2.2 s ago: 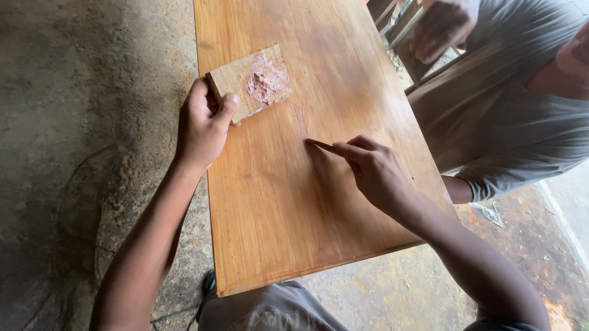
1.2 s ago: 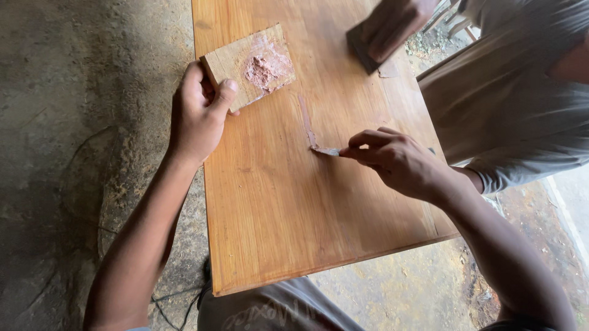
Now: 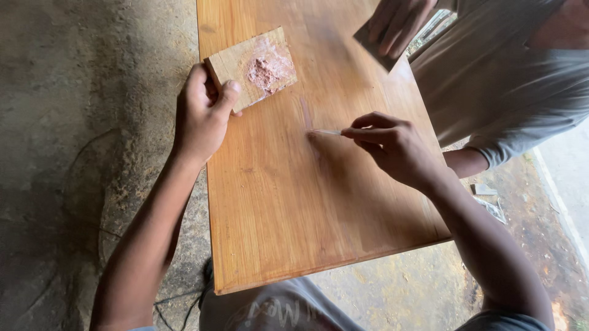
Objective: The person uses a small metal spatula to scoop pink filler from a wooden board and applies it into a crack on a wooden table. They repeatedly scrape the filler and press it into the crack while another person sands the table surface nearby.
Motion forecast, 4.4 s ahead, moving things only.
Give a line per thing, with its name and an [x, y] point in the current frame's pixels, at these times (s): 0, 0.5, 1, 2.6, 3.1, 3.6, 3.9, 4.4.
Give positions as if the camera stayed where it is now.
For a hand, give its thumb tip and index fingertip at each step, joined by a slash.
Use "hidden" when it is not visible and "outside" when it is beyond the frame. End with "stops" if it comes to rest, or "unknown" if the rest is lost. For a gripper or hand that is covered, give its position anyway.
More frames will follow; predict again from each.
wooden board with pink filler: [252, 69] [249, 71] [246, 70] hidden hidden outside [151, 330] [206, 322]
small metal spatula: [335, 133] [337, 156] [338, 140] outside [426, 314] [372, 291] [379, 306] outside
right hand: [357, 140]/[345, 134] [358, 160]/[343, 155] [358, 140]/[343, 135] outside/[440, 310] [410, 306]/[407, 303] [360, 294]/[355, 293] [365, 308]/[361, 302] outside

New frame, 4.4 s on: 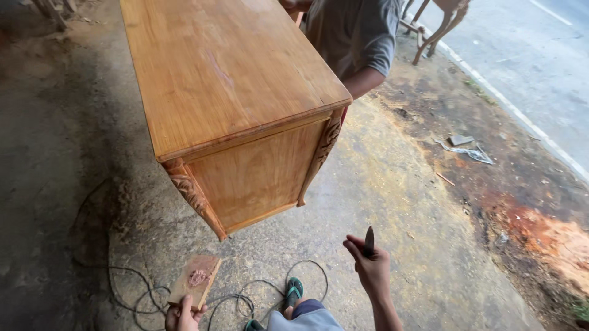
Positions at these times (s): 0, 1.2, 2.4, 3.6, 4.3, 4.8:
wooden board with pink filler: [195, 281] [247, 247] [193, 77] [170, 91] [271, 73] [271, 73]
small metal spatula: [369, 242] [387, 156] [361, 92] [320, 63] [318, 74] [323, 73]
left hand: [187, 288]/[188, 285] [249, 272]/[235, 260] [202, 119]/[185, 113] [181, 117]/[162, 121] [274, 103]/[259, 100] [273, 101]/[259, 97]
right hand: [348, 243]/[346, 242] [391, 159]/[386, 154] [363, 97]/[366, 82] [332, 69]/[321, 68] [330, 78]/[321, 73] [330, 76]/[320, 76]

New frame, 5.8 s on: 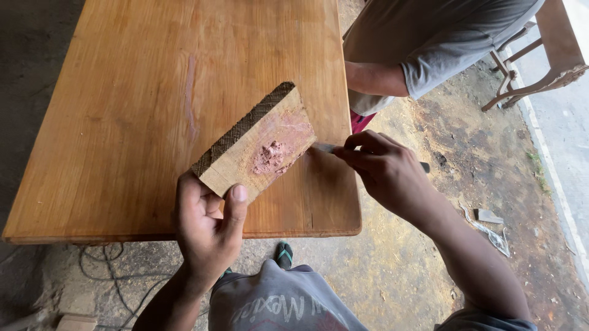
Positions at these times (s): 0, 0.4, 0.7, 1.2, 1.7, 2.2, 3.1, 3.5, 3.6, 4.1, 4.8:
wooden board with pink filler: [256, 143] [254, 144] [250, 139] [251, 140] [246, 135] [246, 137] [249, 140] [252, 142] [250, 142] stops
small metal spatula: [337, 150] [325, 146] [325, 157] [335, 137] [335, 153] [337, 144] [328, 138] [324, 135] [322, 137] [324, 129] [325, 161]
right hand: [349, 160]/[333, 152] [347, 154]/[328, 148] [350, 163]/[330, 159] [353, 142]/[336, 134] [346, 145]/[328, 142] [347, 145]/[335, 138] [339, 146]/[331, 140] [343, 140]/[327, 135] [344, 142]/[327, 140] [343, 137]/[332, 131] [341, 151]/[329, 151]

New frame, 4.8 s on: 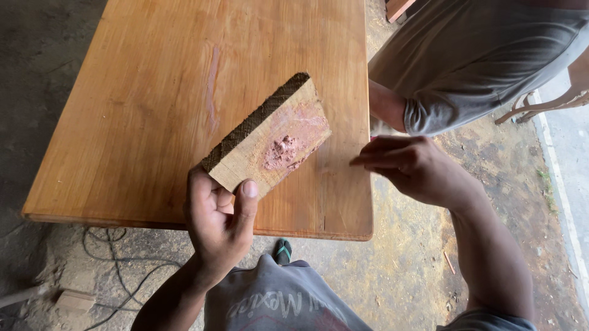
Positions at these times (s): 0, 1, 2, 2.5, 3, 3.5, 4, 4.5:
wooden board with pink filler: [268, 136] [266, 134] [268, 138] [278, 143] [276, 148] [274, 143] stops
small metal spatula: [344, 165] [347, 162] [345, 192] [366, 187] [363, 189] [348, 199] [355, 173] [357, 183]
left hand: [250, 185]/[235, 172] [249, 188]/[232, 171] [249, 186]/[232, 169] [257, 193]/[242, 174] [257, 200]/[241, 179] [257, 193]/[239, 174] stops
right hand: [363, 157]/[350, 156] [362, 146]/[348, 146] [361, 186]/[346, 180] [378, 197]/[369, 185] [377, 205]/[358, 193] [378, 209]/[354, 201] [386, 190]/[363, 184] [372, 189]/[359, 182]

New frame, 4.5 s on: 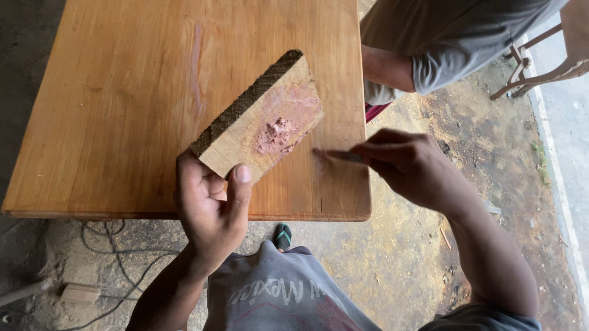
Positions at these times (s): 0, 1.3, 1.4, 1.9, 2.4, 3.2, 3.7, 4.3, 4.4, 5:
wooden board with pink filler: [260, 117] [255, 115] [252, 115] [252, 111] [253, 119] [251, 118] [257, 119] [286, 146] [289, 144] [21, 43]
small metal spatula: [348, 156] [338, 134] [338, 136] [331, 141] [334, 128] [342, 158] [385, 192] [394, 236] [389, 248] [384, 246]
left hand: [243, 170]/[226, 150] [239, 168]/[220, 149] [237, 168]/[219, 147] [237, 166]/[217, 145] [237, 170]/[220, 151] [235, 171]/[217, 155] [241, 172]/[224, 157] [263, 196]/[244, 174] [262, 195]/[245, 171] outside
right hand: [363, 162]/[350, 155] [355, 145]/[341, 139] [357, 144]/[343, 138] [358, 148]/[338, 145] [350, 131]/[337, 128] [354, 157]/[340, 152] [393, 198]/[387, 182] [397, 241]/[406, 216] [392, 251]/[404, 222] [386, 246]/[391, 233]

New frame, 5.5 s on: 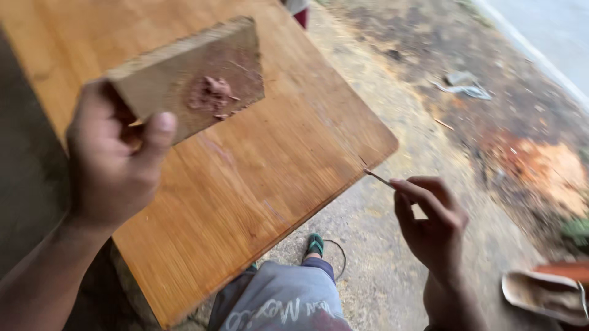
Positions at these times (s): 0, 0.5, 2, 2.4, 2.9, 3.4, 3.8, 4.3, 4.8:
wooden board with pink filler: [191, 81] [289, 68] [277, 72] [276, 72] [275, 73] [278, 75] [279, 77] [280, 77] [289, 79]
small metal spatula: [385, 181] [376, 177] [371, 177] [377, 172] [364, 159] [365, 161] [361, 161] [360, 166] [360, 154]
left hand: [165, 119]/[147, 97] [273, 74]/[261, 50] [260, 84]/[248, 54] [260, 85]/[248, 54] [262, 87]/[250, 55] [263, 90]/[250, 64] [265, 93]/[252, 64] [266, 95]/[253, 65] [277, 94]/[264, 64]
right hand: [399, 191]/[397, 180] [388, 198]/[384, 184] [393, 195]/[376, 178] [394, 193]/[379, 175] [382, 181]/[369, 161] [385, 186]/[365, 161] [380, 182]/[366, 164] [381, 181]/[365, 163] [380, 171]/[365, 154]

